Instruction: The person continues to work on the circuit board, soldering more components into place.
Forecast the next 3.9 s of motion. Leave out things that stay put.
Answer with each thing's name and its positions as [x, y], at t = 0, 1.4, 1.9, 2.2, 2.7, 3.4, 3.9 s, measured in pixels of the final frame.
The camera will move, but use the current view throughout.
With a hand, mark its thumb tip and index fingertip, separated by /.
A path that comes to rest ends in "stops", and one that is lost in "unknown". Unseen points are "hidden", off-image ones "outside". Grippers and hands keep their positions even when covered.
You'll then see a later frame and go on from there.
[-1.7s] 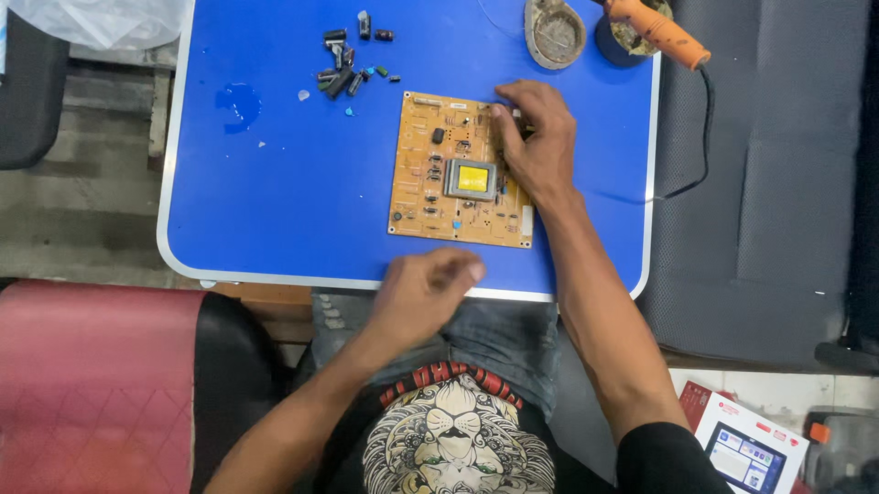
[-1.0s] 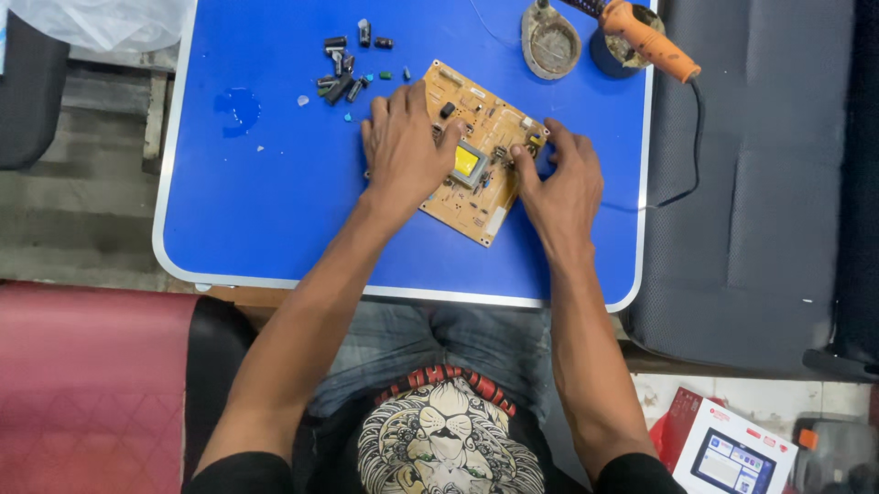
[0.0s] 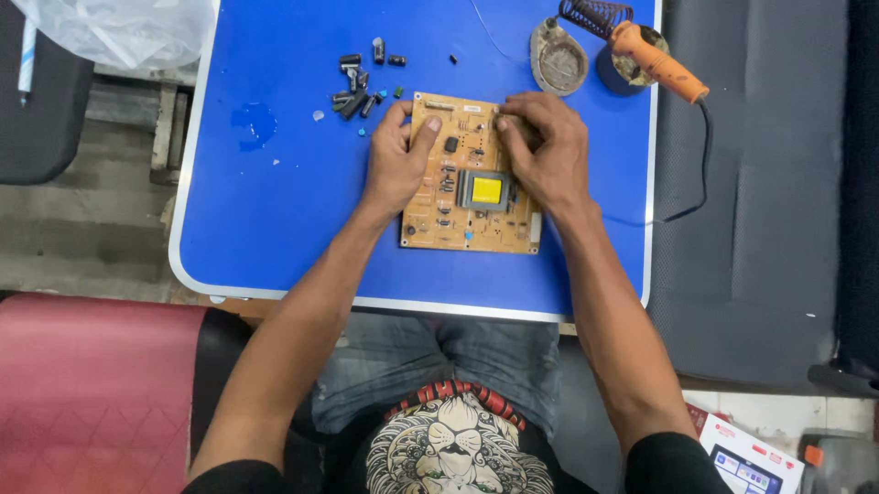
right hand: [504, 121]/[501, 113] [512, 125]/[511, 109] [484, 135]/[487, 128] [484, 134]/[487, 131] [485, 135]/[482, 136] [487, 134]/[486, 135] [492, 132]/[488, 135]

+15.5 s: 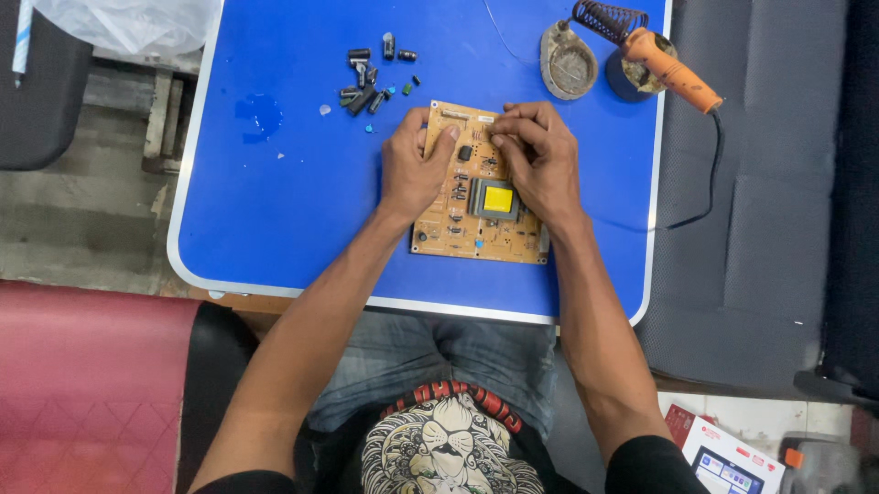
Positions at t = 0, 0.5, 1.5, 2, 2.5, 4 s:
tan circuit board with yellow transformer: [488, 184] [488, 183] [488, 182] [490, 171] [507, 176] [525, 149]
left hand: [452, 129]/[448, 123] [454, 131]/[449, 123] [452, 130]/[449, 122] [440, 113]/[436, 110] [454, 115]/[422, 74] [506, 111]/[504, 94]
right hand: [495, 133]/[491, 130] [491, 139]/[491, 131] [498, 129]/[498, 119] [552, 189]/[580, 151] [555, 210]/[551, 194] [564, 200]/[566, 183]

